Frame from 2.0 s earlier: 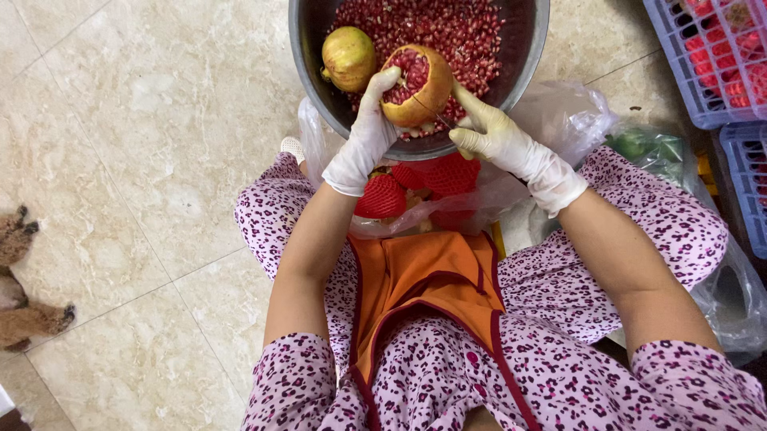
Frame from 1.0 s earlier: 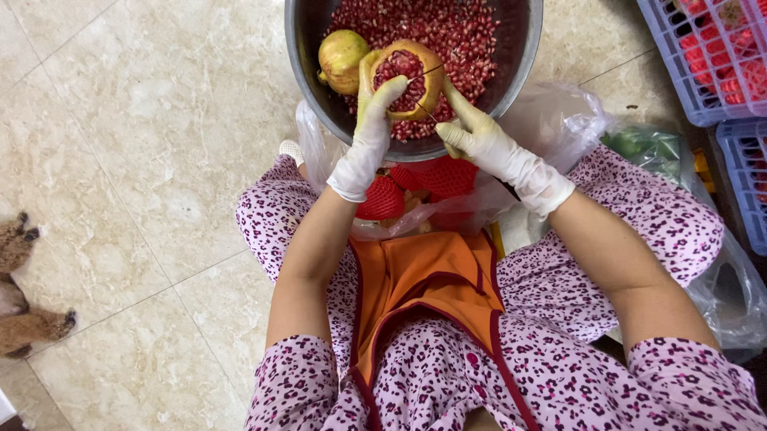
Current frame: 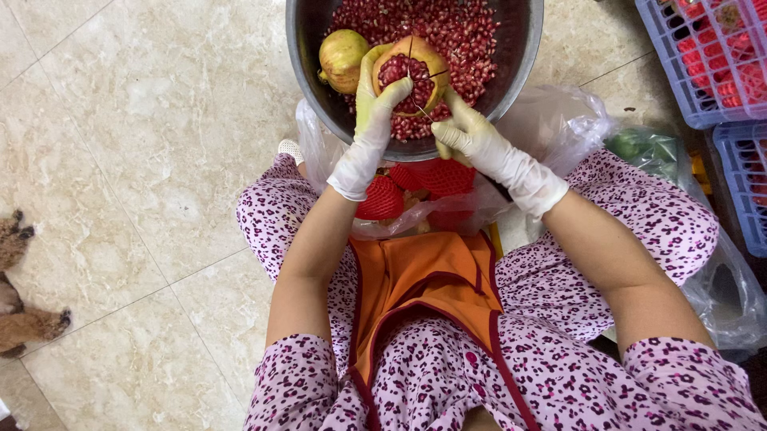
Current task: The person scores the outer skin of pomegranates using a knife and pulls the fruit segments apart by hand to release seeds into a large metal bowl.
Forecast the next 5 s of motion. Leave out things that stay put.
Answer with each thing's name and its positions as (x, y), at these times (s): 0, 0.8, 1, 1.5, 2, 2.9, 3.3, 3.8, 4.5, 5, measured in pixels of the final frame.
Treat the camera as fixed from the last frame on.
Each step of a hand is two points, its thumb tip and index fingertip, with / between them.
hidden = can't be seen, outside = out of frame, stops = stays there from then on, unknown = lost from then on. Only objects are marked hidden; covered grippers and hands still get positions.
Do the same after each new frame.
large scored yellow-red pomegranate: (411, 75) (411, 66) (409, 70) (413, 86) (398, 61) (404, 88) (411, 74) (415, 69) (425, 56) (427, 68)
black-handled knife: (429, 117) (489, 182) (489, 179) (494, 178) (500, 177) (490, 183) (486, 185) (493, 163) (463, 128) (467, 131)
left hand: (407, 83)/(391, 47) (403, 78)/(391, 52) (407, 89)/(392, 41) (394, 82)/(416, 74) (389, 66)/(371, 39) (374, 77)/(418, 80) (398, 83)/(384, 47) (411, 64)/(392, 47) (434, 67)/(403, 41) (415, 50)/(416, 48)
right hand: (433, 126)/(435, 77) (433, 134)/(439, 83) (440, 120)/(439, 76) (446, 141)/(447, 79) (440, 129)/(437, 81) (453, 130)/(443, 83) (435, 133)/(428, 91) (455, 89)/(463, 68) (449, 29)/(431, 37) (433, 51)/(433, 47)

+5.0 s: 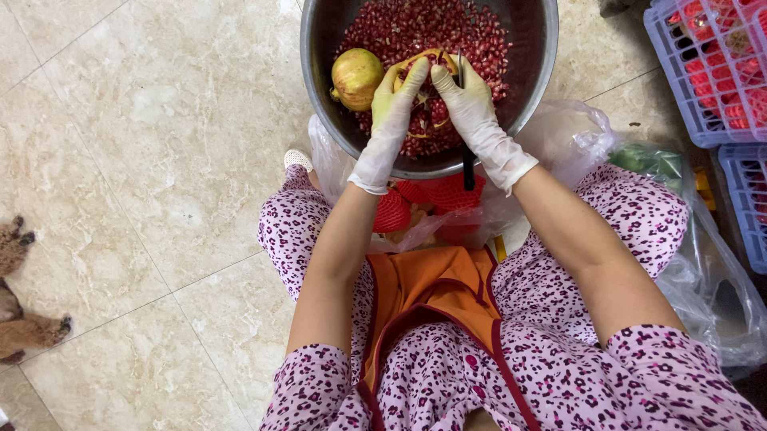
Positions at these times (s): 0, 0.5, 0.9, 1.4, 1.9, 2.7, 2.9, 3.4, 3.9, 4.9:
large scored yellow-red pomegranate: (429, 86) (425, 71) (411, 69) (416, 25) (418, 45) (439, 47) (437, 48) (438, 41) stops
black-handled knife: (467, 148) (471, 145) (467, 155) (487, 131) (459, 83) (516, 85) (456, 87) (454, 102) (454, 104) (486, 75)
left hand: (418, 69)/(418, 67) (391, 57)/(401, 47) (371, 60)/(402, 60) (418, 47)/(389, 2) (399, 66)/(409, 62) (419, 61)/(434, 58) (421, 58)/(437, 49) (421, 50)/(439, 48) (429, 65)/(444, 60) (433, 61)/(441, 63)
right hand: (436, 72)/(436, 66) (463, 58)/(453, 77) (418, 129)/(417, 85) (522, 35)/(485, 40) (453, 139)/(445, 94) (467, 126)/(463, 127) (471, 129)/(461, 133) (461, 131)/(455, 141) (462, 124)/(457, 132) (475, 117)/(464, 131)

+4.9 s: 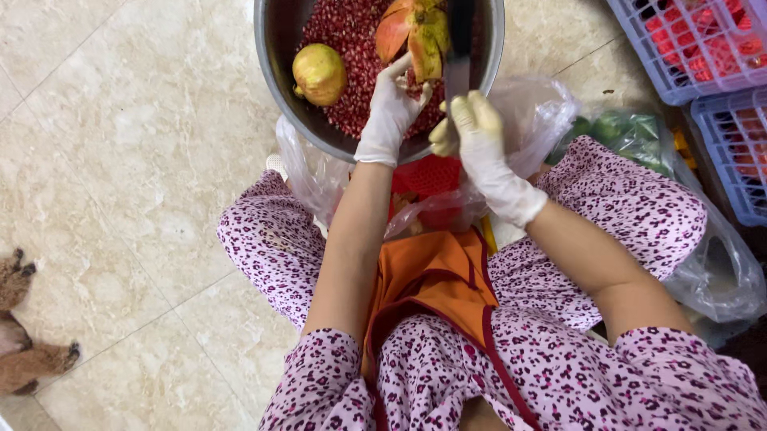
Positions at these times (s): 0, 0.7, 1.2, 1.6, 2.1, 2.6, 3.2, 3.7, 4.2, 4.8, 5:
large scored yellow-red pomegranate: (412, 36) (409, 40) (401, 40) (399, 59) (388, 52) (388, 50) (386, 42) (392, 40) (394, 39) (392, 35) (387, 38)
black-handled knife: (457, 62) (436, 86) (427, 70) (426, 73) (421, 82) (428, 86) (418, 101) (436, 81) (447, 66) (447, 73) (432, 73)
left hand: (406, 54)/(415, 55) (408, 63)/(415, 50) (389, 45)/(396, 41) (377, 57)/(391, 47) (378, 66)/(388, 56) (379, 56)/(393, 44) (387, 49)/(402, 44) (386, 71)/(396, 66) (389, 68)/(401, 63) (389, 67)/(396, 57) (388, 68)/(395, 59)
right hand: (451, 107)/(442, 122) (452, 107)/(441, 119) (443, 95)/(429, 110) (453, 99)/(439, 114) (439, 112)/(429, 125) (433, 122)/(425, 136) (435, 121)/(425, 133) (435, 124)/(428, 134) (447, 115)/(437, 124) (440, 123)/(429, 135) (448, 116)/(437, 128)

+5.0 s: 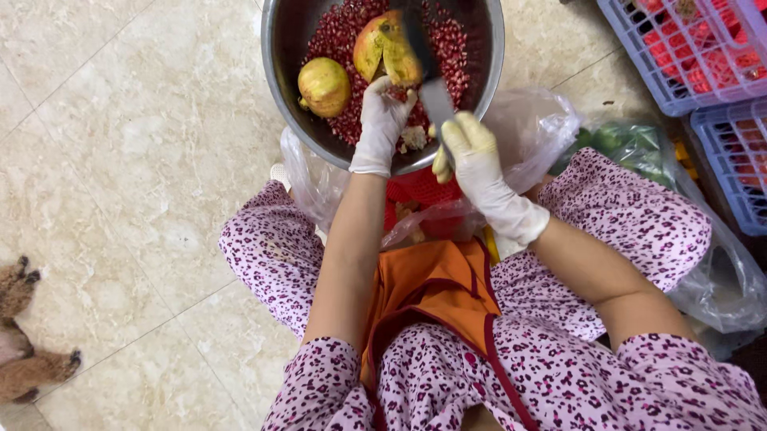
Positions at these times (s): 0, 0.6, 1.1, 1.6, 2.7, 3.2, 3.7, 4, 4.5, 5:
large scored yellow-red pomegranate: (388, 47) (397, 46) (398, 58) (401, 59) (397, 47) (392, 46) (400, 44) (395, 44) (404, 43) (403, 52)
black-handled knife: (431, 81) (446, 70) (455, 54) (426, 82) (459, 80) (442, 71) (436, 85) (441, 73) (428, 102) (429, 77)
left hand: (389, 76)/(396, 68) (369, 60)/(390, 66) (384, 68)/(391, 54) (376, 74)/(390, 53) (390, 54)/(401, 47) (391, 58)/(402, 49) (395, 79)/(396, 72) (398, 76)/(399, 69) (394, 62)/(402, 59) (393, 57)/(399, 45)
right hand: (447, 123)/(437, 134) (444, 114)/(433, 124) (469, 96)/(455, 112) (443, 116)/(434, 130) (443, 129)/(432, 140) (450, 122)/(438, 129) (451, 119)/(439, 129) (456, 115)/(443, 124) (444, 129)/(434, 140) (449, 104)/(433, 114)

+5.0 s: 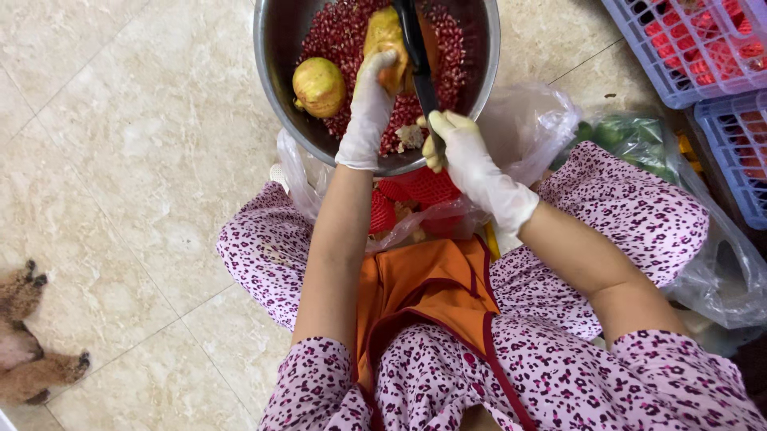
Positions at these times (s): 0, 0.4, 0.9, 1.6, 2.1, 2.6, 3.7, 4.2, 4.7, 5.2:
large scored yellow-red pomegranate: (398, 48) (392, 56) (393, 59) (402, 43) (396, 48) (398, 43) (397, 47) (397, 67) (394, 52) (401, 55)
black-handled knife: (422, 74) (431, 77) (433, 86) (413, 102) (416, 106) (441, 75) (475, 56) (453, 51) (431, 81) (418, 93)
left hand: (388, 54)/(394, 41) (375, 90)/(389, 51) (377, 66)/(395, 57) (377, 61)/(399, 54) (378, 55)/(410, 46) (388, 61)/(403, 48) (393, 59)/(393, 45) (374, 63)/(381, 50) (388, 52)/(405, 50) (386, 59)/(402, 47)
right hand: (443, 101)/(427, 112) (447, 110)/(433, 121) (429, 128)/(420, 139) (431, 133)/(425, 141) (433, 128)/(425, 139) (436, 126)/(423, 137) (446, 101)/(431, 109) (463, 99)/(446, 111) (441, 117)/(428, 130) (445, 123)/(432, 136)

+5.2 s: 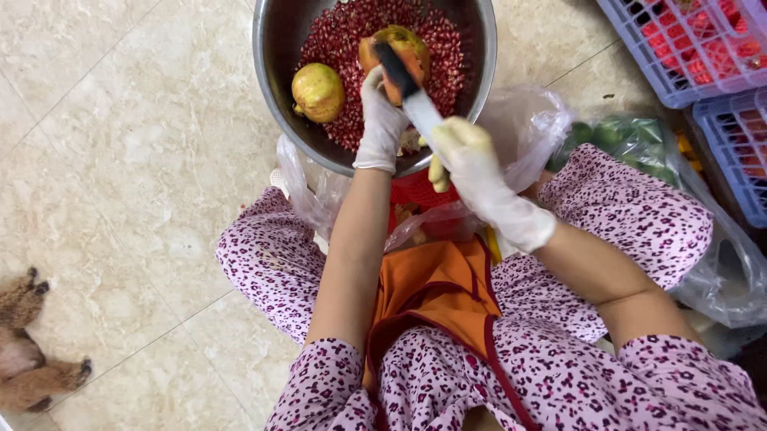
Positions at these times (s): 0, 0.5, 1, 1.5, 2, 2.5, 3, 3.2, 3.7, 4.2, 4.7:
large scored yellow-red pomegranate: (397, 57) (390, 60) (389, 50) (389, 48) (396, 45) (399, 46) (401, 49) (389, 60) (394, 57) (384, 54) (371, 50)
black-handled knife: (413, 95) (414, 101) (450, 73) (429, 68) (424, 90) (423, 98) (446, 57) (429, 56) (426, 82) (491, 56) (430, 59)
left hand: (382, 62)/(398, 49) (379, 54)/(394, 47) (374, 54)/(390, 46) (384, 69)/(395, 59) (391, 61)/(397, 53) (386, 59)/(394, 56) (381, 67)/(384, 60) (366, 81)/(366, 75) (386, 69)/(361, 20) (375, 64)/(334, 16) (360, 44)/(343, 15)
right hand: (442, 124)/(429, 137) (431, 125)/(418, 136) (435, 129)/(425, 138) (449, 120)/(437, 126) (442, 124)/(429, 135) (438, 124)/(427, 131) (440, 102)/(424, 113) (451, 101)/(437, 110) (445, 113)/(432, 126) (460, 103)/(441, 117) (455, 95)/(438, 104)

